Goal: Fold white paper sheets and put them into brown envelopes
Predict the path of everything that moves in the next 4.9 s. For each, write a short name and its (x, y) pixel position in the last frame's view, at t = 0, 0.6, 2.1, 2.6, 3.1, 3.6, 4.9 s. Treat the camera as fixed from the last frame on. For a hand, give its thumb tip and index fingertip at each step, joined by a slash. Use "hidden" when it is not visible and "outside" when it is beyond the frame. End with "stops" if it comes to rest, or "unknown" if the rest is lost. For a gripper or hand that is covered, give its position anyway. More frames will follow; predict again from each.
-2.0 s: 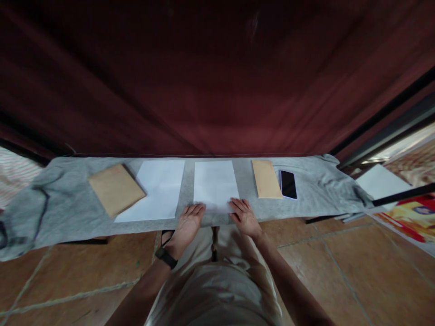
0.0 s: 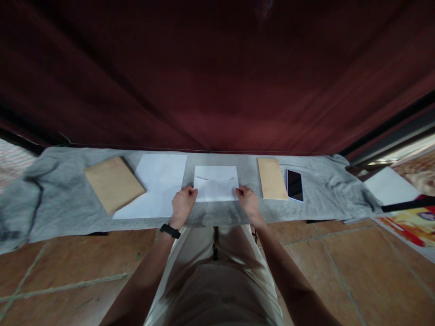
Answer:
left hand: (195, 190)/(194, 195) (196, 187)/(194, 190) (197, 178)/(194, 181) (197, 176)/(194, 180) (197, 176)/(194, 178) stops
right hand: (237, 190)/(238, 193) (237, 187)/(238, 190) (236, 178)/(239, 181) (236, 177)/(239, 179) (235, 177)/(239, 178) (229, 180)/(230, 174) (225, 184)/(227, 176)

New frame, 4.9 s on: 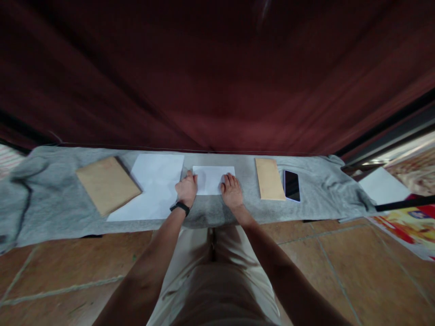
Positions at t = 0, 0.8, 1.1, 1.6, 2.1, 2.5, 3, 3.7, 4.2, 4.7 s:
left hand: (195, 177)/(190, 176) (212, 186)/(211, 176) stops
right hand: (223, 185)/(224, 177) (222, 185)/(224, 177) (221, 183)/(223, 175) (219, 183)/(220, 175) (224, 199)/(220, 199) (222, 201)/(220, 201) (266, 236)/(262, 241) (221, 201)/(220, 202) (230, 205)/(227, 203) (254, 221)/(250, 223)

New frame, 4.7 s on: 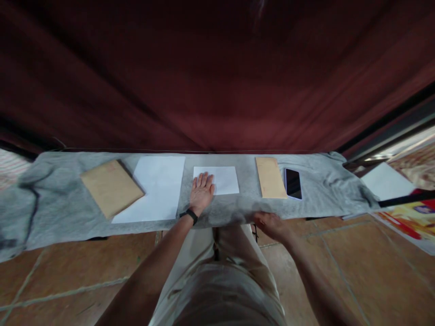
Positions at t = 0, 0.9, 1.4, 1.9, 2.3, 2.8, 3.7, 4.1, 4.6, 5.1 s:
left hand: (212, 186)/(212, 177) (215, 187)/(217, 177) (215, 184)/(217, 175) (206, 181)/(202, 171) (210, 189)/(207, 179) (209, 190)/(208, 179) (216, 185)/(215, 174) (218, 181)/(215, 171) (206, 183)/(200, 173) (209, 198)/(208, 186)
right hand: (256, 219)/(253, 222) (220, 183)/(219, 174) (220, 182)/(220, 174) (220, 182)/(220, 173) (219, 182)/(219, 173) (212, 181)/(214, 172) (225, 181)/(227, 172) (225, 181)/(228, 172) unknown

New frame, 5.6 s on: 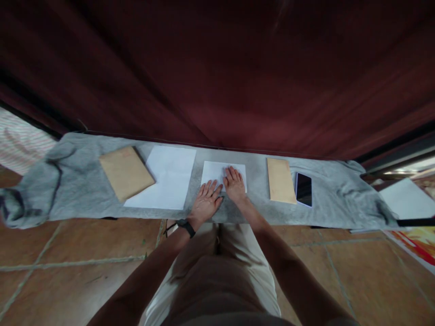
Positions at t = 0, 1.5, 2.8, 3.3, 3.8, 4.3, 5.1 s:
left hand: (221, 199)/(222, 187) (220, 197)/(219, 185) (222, 205)/(224, 196) (227, 185)/(227, 175) (227, 185)/(224, 173) (220, 197)/(220, 184) (221, 199)/(221, 187)
right hand: (226, 179)/(227, 169) (241, 171)/(239, 173) (243, 191)/(241, 188) (231, 190)/(231, 181) (232, 191)/(231, 181) (232, 191)/(232, 181) (216, 176)/(213, 169)

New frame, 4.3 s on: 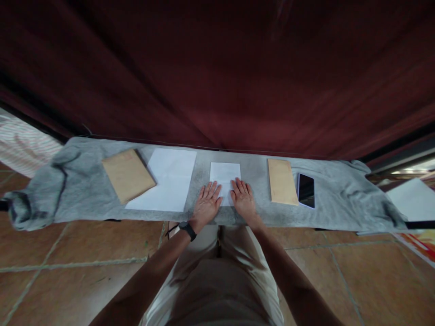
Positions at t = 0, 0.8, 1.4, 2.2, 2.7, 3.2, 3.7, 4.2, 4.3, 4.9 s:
left hand: (221, 198)/(221, 186) (222, 200)/(222, 188) (222, 200)/(222, 188) (221, 200)/(221, 188) (222, 202)/(222, 191) (219, 207)/(224, 196) (215, 203)/(224, 196) (211, 208)/(217, 203) (208, 206)/(214, 202) (210, 198)/(211, 199)
right hand: (233, 192)/(232, 183) (217, 177)/(214, 170) (223, 180)/(222, 171) (243, 188)/(243, 178) (235, 209)/(234, 197) (236, 208)/(234, 197) (239, 207)/(233, 197) (242, 207)/(235, 205) (242, 206)/(235, 204) (241, 201)/(238, 202)

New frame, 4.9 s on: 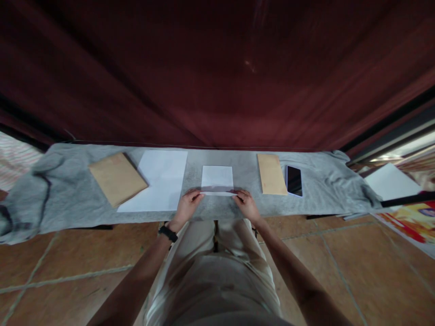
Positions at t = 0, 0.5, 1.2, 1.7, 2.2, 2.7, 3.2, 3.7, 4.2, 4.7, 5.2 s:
white paper sheet: (217, 182) (217, 181) (218, 180) (217, 179) (218, 179) (218, 179) (217, 180) (219, 181) (227, 169) (225, 179) (222, 188)
left hand: (203, 195)/(204, 197) (203, 190)/(203, 191) (203, 188)/(203, 189) (204, 185)/(204, 188) (204, 185)/(204, 186) (204, 182)/(203, 183) (201, 181)/(205, 181) (213, 188)/(216, 183) (206, 174)/(206, 175) (213, 169)/(213, 169) (213, 177)/(213, 175)
right hand: (233, 196)/(230, 198) (233, 189)/(231, 194) (232, 187)/(231, 188) (232, 186)/(231, 182) (233, 185)/(232, 180) (233, 185)/(232, 180) (232, 191)/(232, 192) (231, 195)/(229, 193) (240, 178)/(242, 178) (241, 187)/(245, 188) (244, 189)/(245, 183)

